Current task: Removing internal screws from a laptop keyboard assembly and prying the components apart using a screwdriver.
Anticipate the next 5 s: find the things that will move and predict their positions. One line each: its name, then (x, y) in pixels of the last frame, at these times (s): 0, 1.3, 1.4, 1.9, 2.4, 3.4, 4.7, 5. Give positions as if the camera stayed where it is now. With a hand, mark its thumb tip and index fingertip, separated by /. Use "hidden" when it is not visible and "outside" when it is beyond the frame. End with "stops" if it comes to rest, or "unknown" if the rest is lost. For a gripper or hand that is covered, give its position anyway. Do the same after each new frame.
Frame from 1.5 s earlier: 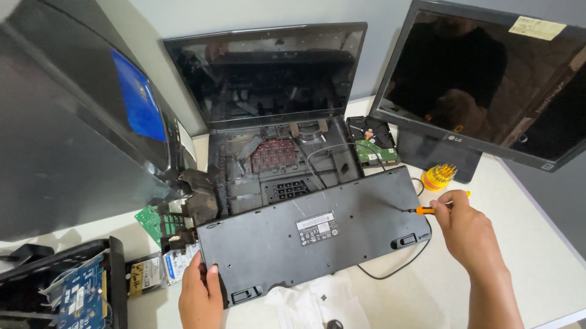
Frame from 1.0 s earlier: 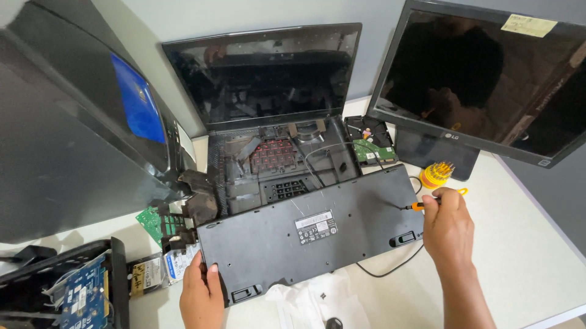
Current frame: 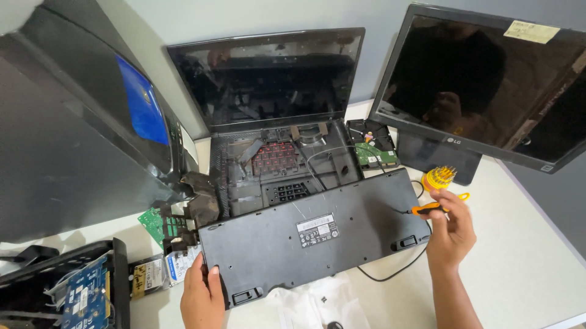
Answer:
orange and black screwdriver: (425, 209) (422, 209) (422, 208) (427, 214) (426, 209) (434, 208) (430, 210) (439, 207)
right hand: (437, 209)/(439, 204) (432, 207)/(439, 202) (439, 208)/(448, 200) (440, 205)/(437, 196) (445, 210)/(450, 204) (456, 214)/(454, 197) (409, 211)/(408, 211) (414, 208)/(409, 212)

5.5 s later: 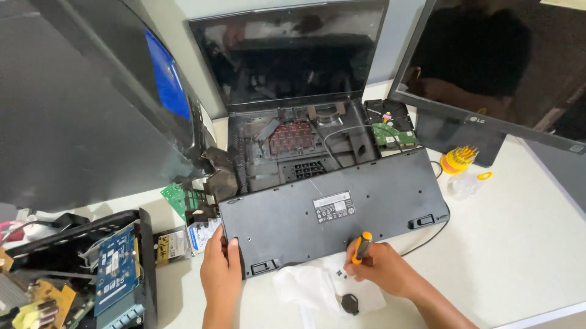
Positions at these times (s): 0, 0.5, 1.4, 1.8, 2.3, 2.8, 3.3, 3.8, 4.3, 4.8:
orange and black screwdriver: (361, 249) (462, 231) (474, 228) (475, 221) (472, 222) (462, 223) (460, 224) (462, 217) (468, 217) (458, 213)
right hand: (349, 269)/(354, 270) (437, 227)/(445, 217) (463, 218)/(463, 221) (455, 213)/(460, 220) (464, 219)/(487, 215) (462, 226)/(457, 219) (469, 231)/(475, 226) (465, 217)/(476, 211) (484, 223)/(494, 216) (469, 214)/(479, 214)

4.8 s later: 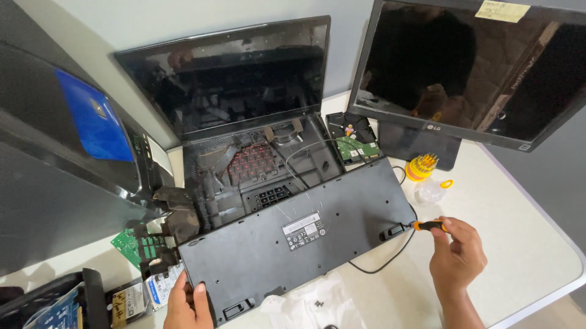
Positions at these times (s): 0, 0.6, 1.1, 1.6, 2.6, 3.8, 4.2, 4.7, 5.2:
orange and black screwdriver: (427, 225) (428, 230) (433, 226) (433, 226) (439, 222) (438, 226) (441, 223) (440, 224) (465, 235)
small black screw: hidden hidden hidden hidden hidden (405, 226) (405, 226) (405, 226) (430, 237)
right hand: (437, 224)/(446, 225) (435, 230)/(444, 227) (439, 231)/(456, 225) (453, 232)/(457, 225) (461, 229)/(463, 219) (461, 234)/(459, 225) (455, 230)/(470, 223) (458, 232)/(467, 223) (483, 247)/(497, 237)

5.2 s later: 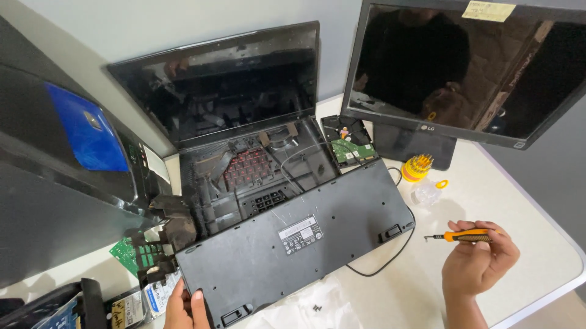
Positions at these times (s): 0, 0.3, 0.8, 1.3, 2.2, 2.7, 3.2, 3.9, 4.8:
orange and black screwdriver: (461, 236) (406, 249) (347, 285) (364, 275) (401, 222) (378, 238) hidden hidden (273, 293)
white cloth: (306, 311) (306, 311) (306, 311) (306, 311) (306, 311) (306, 311) (306, 311) outside outside
small black screw: (427, 239) (375, 266) (327, 309) (319, 312) hidden hidden hidden hidden hidden
left hand: (199, 290)/(179, 280) (199, 292)/(183, 279) (289, 319)/(285, 304) (322, 325)/(314, 306) (204, 310)/(192, 292) (196, 318)/(167, 296) (201, 328)/(181, 289) (218, 316)/(195, 285) (221, 309)/(194, 292)
right hand: (480, 247)/(492, 237) (426, 246)/(423, 236) (364, 282)/(359, 271) (383, 274)/(385, 263) (387, 224)/(406, 198) (359, 249)/(367, 215) (313, 279)/(304, 257) outside/(293, 315) (254, 296)/(244, 309)

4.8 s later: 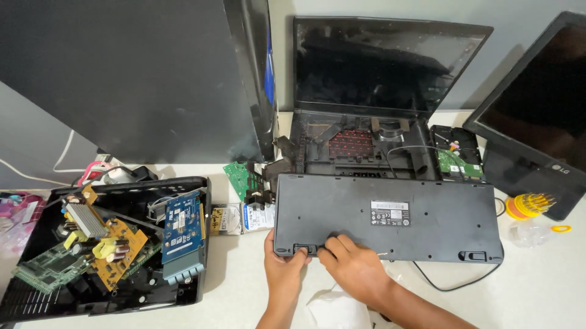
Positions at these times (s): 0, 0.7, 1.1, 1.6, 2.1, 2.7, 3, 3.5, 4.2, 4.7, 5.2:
black keyboard: (387, 218) (391, 215) (390, 215) (390, 215) (395, 216) (396, 216) (396, 216) (396, 216) (399, 221) stops
orange and black screwdriver: (359, 253) (338, 255) (331, 255) (338, 279) (316, 249) (332, 222) (337, 219) (338, 219) (348, 232) stops
left hand: (304, 249)/(283, 227) (306, 250)/(275, 217) (302, 253)/(274, 217) (302, 252)/(274, 218) (305, 253)/(278, 221) (307, 254)/(277, 220) (307, 255)/(280, 219) (304, 253)/(280, 219) (283, 235)/(295, 219) stops
right hand: (340, 250)/(329, 256) (323, 254)/(331, 255) (321, 258)/(312, 246) (320, 289)/(318, 245) (297, 253)/(316, 256) (296, 239)/(303, 249) (299, 250)/(301, 243) (303, 245)/(304, 244) (301, 253)/(305, 251) (304, 256)/(315, 255) (304, 255)/(314, 255)

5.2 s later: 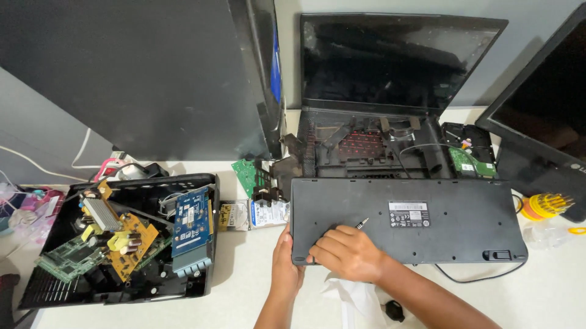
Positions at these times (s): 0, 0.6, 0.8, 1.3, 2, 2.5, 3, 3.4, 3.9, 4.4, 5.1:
black keyboard: (406, 221) (406, 221) (396, 219) (395, 221) (388, 224) (378, 222) (364, 213) (369, 214) stops
orange and black screwdriver: (354, 229) (352, 233) (379, 231) (447, 225) (543, 216) (516, 217) (497, 215) (508, 201) (517, 195) (517, 195) (515, 188)
left hand: (288, 233)/(301, 218) (293, 210)/(298, 218) (280, 215)/(287, 215) (263, 248)/(268, 223) (258, 247)/(264, 227) (252, 242)/(256, 220) (249, 216)/(245, 207) (251, 215)/(254, 205) (250, 219)/(248, 208) (249, 218)/(243, 209) (254, 213)/(253, 203)
right hand: (307, 253)/(317, 253) (305, 257)/(306, 252) (345, 238)/(320, 236) (420, 211)/(437, 187) (503, 215)/(541, 182) (490, 208)/(497, 197) (476, 209)/(480, 201) (486, 191)/(506, 170) (511, 184)/(509, 167) (495, 183)/(509, 165) (498, 177)/(501, 165)

